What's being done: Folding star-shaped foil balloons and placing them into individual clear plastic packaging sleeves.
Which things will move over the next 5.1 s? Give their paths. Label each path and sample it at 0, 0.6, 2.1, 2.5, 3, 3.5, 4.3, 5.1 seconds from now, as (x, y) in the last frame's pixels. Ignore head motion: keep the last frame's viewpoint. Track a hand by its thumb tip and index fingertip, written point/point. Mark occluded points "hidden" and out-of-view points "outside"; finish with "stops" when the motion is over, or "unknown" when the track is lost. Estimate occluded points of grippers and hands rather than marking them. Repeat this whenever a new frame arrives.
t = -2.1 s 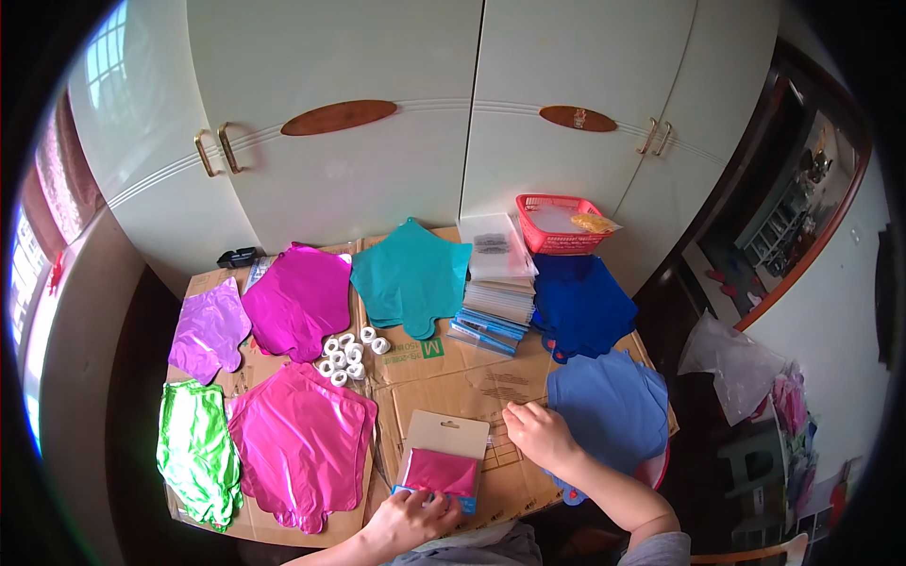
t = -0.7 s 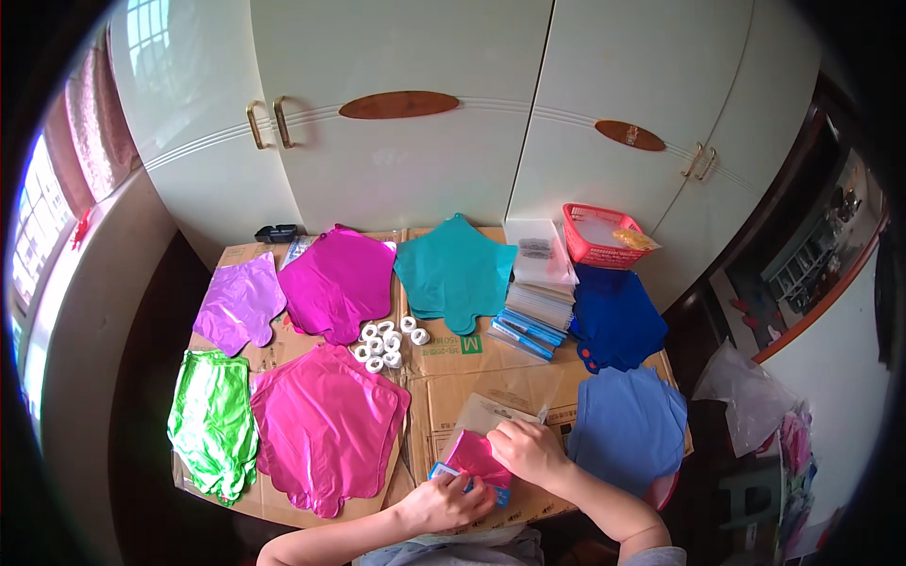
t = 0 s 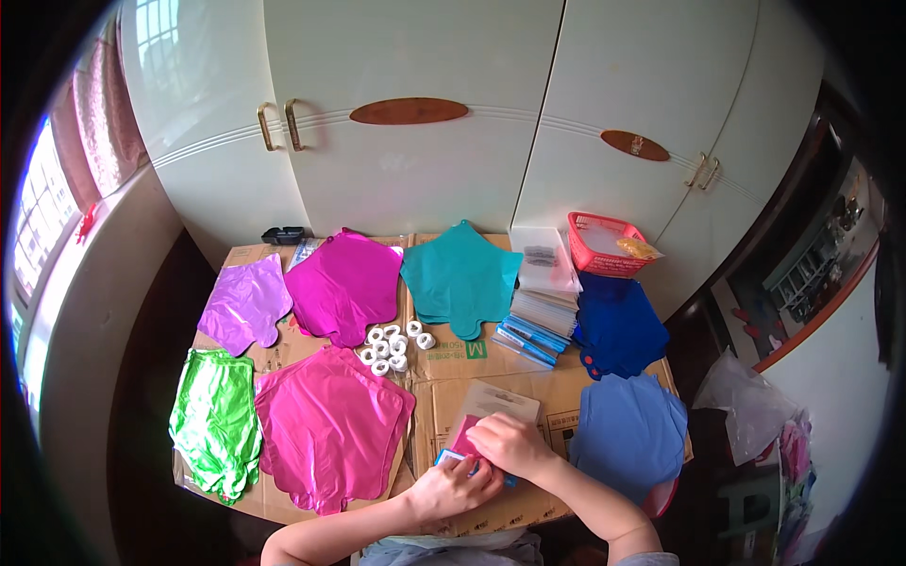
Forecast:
folded pink foil balloon on backing card with blue barcode strip: (484, 432) (486, 418) (481, 414) (488, 430) (492, 434) (500, 436) (501, 438) (484, 427)
clear plastic packaging sleeve: (495, 406) (492, 386) (482, 400) (492, 418) (496, 426) (504, 429) (502, 434) (484, 425)
left hand: (475, 485)/(493, 472) (470, 476)/(493, 461) (445, 454)/(451, 453) (444, 466)/(451, 467) (450, 469)/(457, 468) (457, 476)/(461, 473) (459, 476)/(464, 472) (454, 472)/(457, 459)
right hand: (478, 442)/(476, 435) (501, 478)/(490, 454) (509, 456)/(501, 448) (533, 436)/(525, 427) (531, 435)/(530, 425) (537, 432)/(540, 414) (523, 441)/(526, 412) (506, 460)/(508, 453)

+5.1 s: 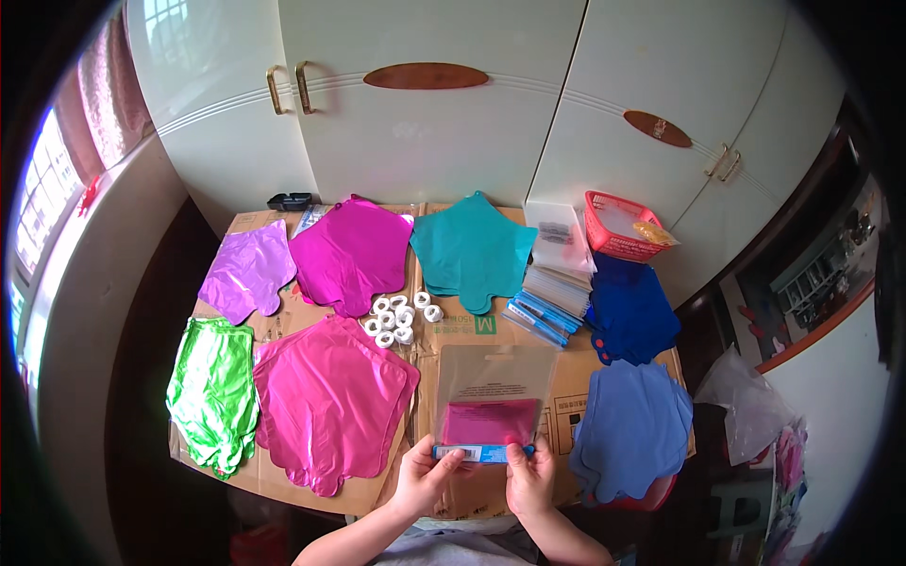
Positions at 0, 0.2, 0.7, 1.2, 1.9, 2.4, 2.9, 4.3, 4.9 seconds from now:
folded pink foil balloon on backing card with blue barcode strip: (491, 408) (488, 407) (489, 406) (496, 409) (495, 412) (483, 409) (474, 406) (463, 442) (463, 440)
clear plastic packaging sleeve: (491, 405) (488, 405) (489, 405) (496, 408) (494, 410) (483, 409) (474, 406) (463, 442) (463, 440)
left hand: (457, 452)/(460, 439) (455, 451)/(458, 438) (462, 440)/(464, 436) (442, 440)/(461, 447) (453, 451)/(464, 449) (462, 462)/(462, 451) (457, 454)/(454, 447) (414, 458)/(420, 445) (411, 460)/(412, 452)
right hand: (512, 443)/(514, 436) (525, 440)/(515, 439) (514, 445)/(511, 445) (522, 444)/(516, 443) (516, 452)/(512, 444) (514, 453)/(509, 448) (500, 459)/(498, 453) (540, 428)/(537, 424) (539, 436)/(532, 425)

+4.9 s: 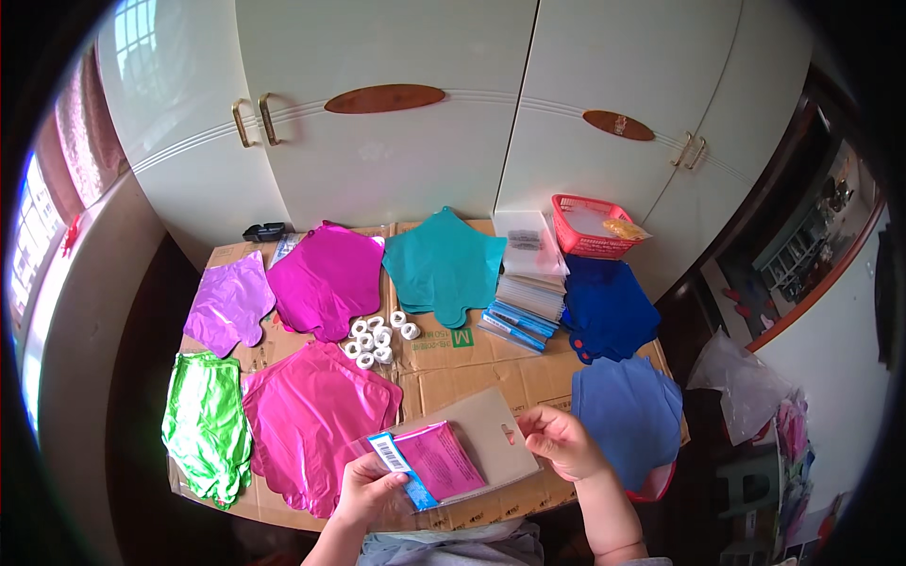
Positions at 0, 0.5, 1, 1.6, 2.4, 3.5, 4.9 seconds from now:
folded pink foil balloon on backing card with blue barcode strip: (450, 451) (478, 429) (471, 432) (471, 434) (472, 433) (462, 435) (460, 413)
clear plastic packaging sleeve: (450, 451) (478, 429) (471, 432) (471, 434) (472, 433) (462, 435) (460, 413)
left hand: (403, 475)/(403, 467) (424, 469)/(398, 432) (449, 483)/(441, 449) (449, 484)/(443, 454) (449, 486)/(444, 452) (449, 482)/(437, 454) (440, 467)/(460, 446)
right hand: (523, 441)/(516, 430) (521, 409)/(519, 410) (497, 455)/(478, 410) (505, 452)/(478, 413) (505, 447)/(481, 409) (454, 410)/(448, 374) (548, 312)/(550, 307)

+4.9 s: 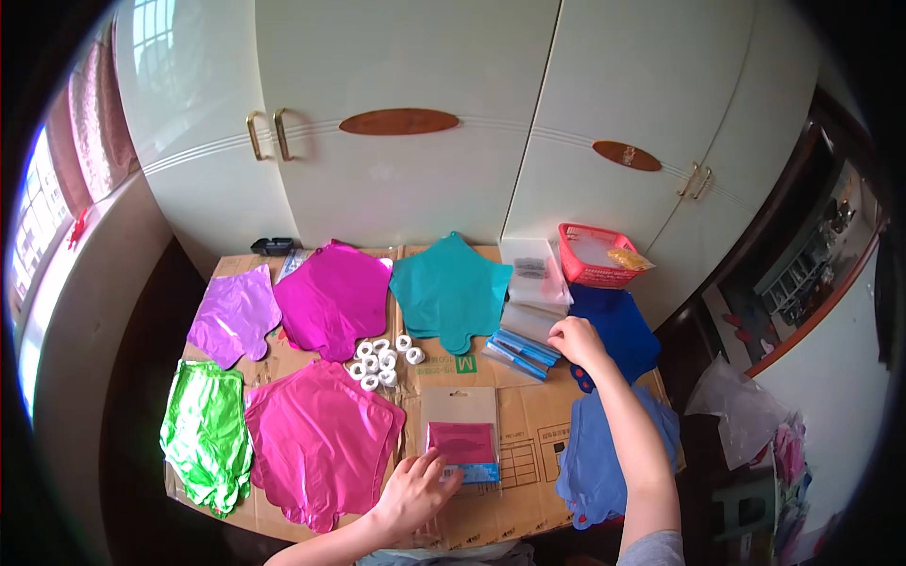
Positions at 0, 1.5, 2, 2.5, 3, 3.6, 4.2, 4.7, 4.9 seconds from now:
right hand: (551, 339)/(553, 335) (493, 516)/(493, 511) (496, 511)/(498, 480) (501, 490)/(496, 477) (505, 483)/(497, 469) (506, 475)/(495, 467) (513, 482)/(488, 467) (493, 500)/(489, 471) (492, 501)/(488, 471)

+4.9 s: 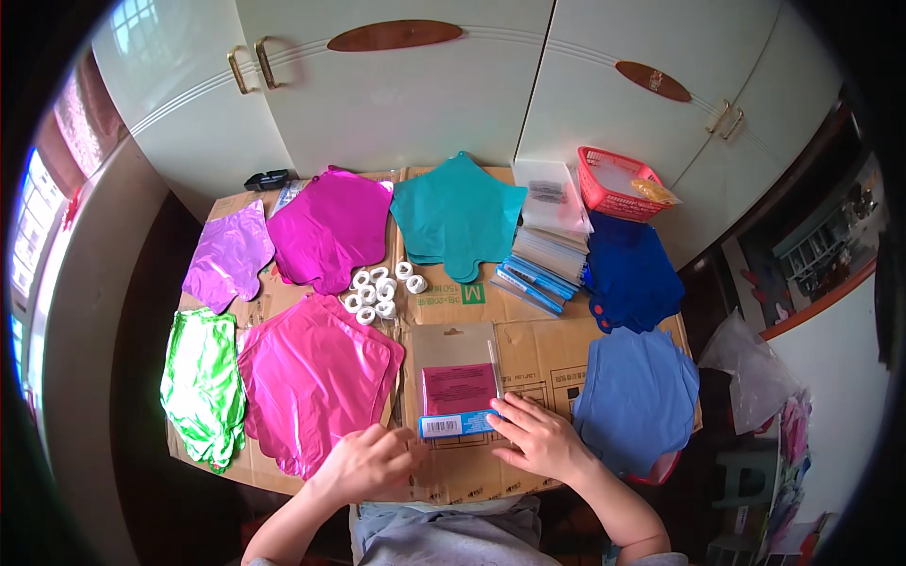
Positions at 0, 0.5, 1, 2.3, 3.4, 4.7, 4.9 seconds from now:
folded pink foil balloon on backing card with blue barcode strip: (459, 382) (457, 381) (458, 381) (458, 372) (432, 404) (426, 414) (434, 413)
clear plastic packaging sleeve: (459, 382) (457, 381) (458, 381) (458, 372) (432, 404) (426, 414) (434, 413)
left hand: (406, 471)/(420, 447) (422, 482)/(436, 455) (421, 447)/(431, 437) (441, 420)/(424, 393) (418, 412)/(423, 396) (403, 400)/(416, 400) (409, 398)/(422, 396)
right hand: (497, 451)/(494, 417) (499, 459)/(495, 417) (497, 450)/(499, 423) (493, 414)/(511, 378) (483, 439)/(471, 421) (461, 411)/(451, 413) (465, 399)/(474, 414)

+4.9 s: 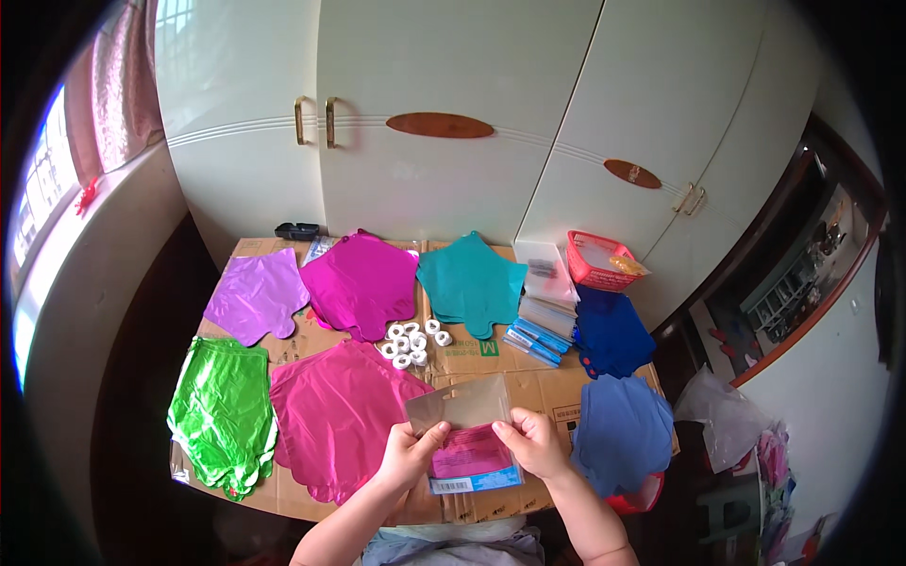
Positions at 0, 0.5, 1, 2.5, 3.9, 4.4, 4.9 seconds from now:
folded pink foil balloon on backing card with blue barcode strip: (466, 439) (479, 433) (720, 427) hidden hidden hidden hidden
clear plastic packaging sleeve: (466, 439) (479, 433) (720, 427) hidden hidden hidden hidden
pink star-shaped foil balloon: (345, 417) (345, 417) (345, 417) (346, 415) (351, 411) (516, 303) (489, 411)
left hand: (446, 426)/(455, 426) (441, 419)/(454, 428) (401, 418)/(412, 416) outside (342, 467)/(311, 432) (351, 475)/(340, 411) (423, 441)/(434, 411)
right hand: (493, 425)/(499, 439) (512, 427)/(506, 428) (730, 451)/(731, 445) (317, 479)/(320, 471) (349, 405)/(339, 398) (590, 265)/(561, 251) (463, 473)/(469, 469)

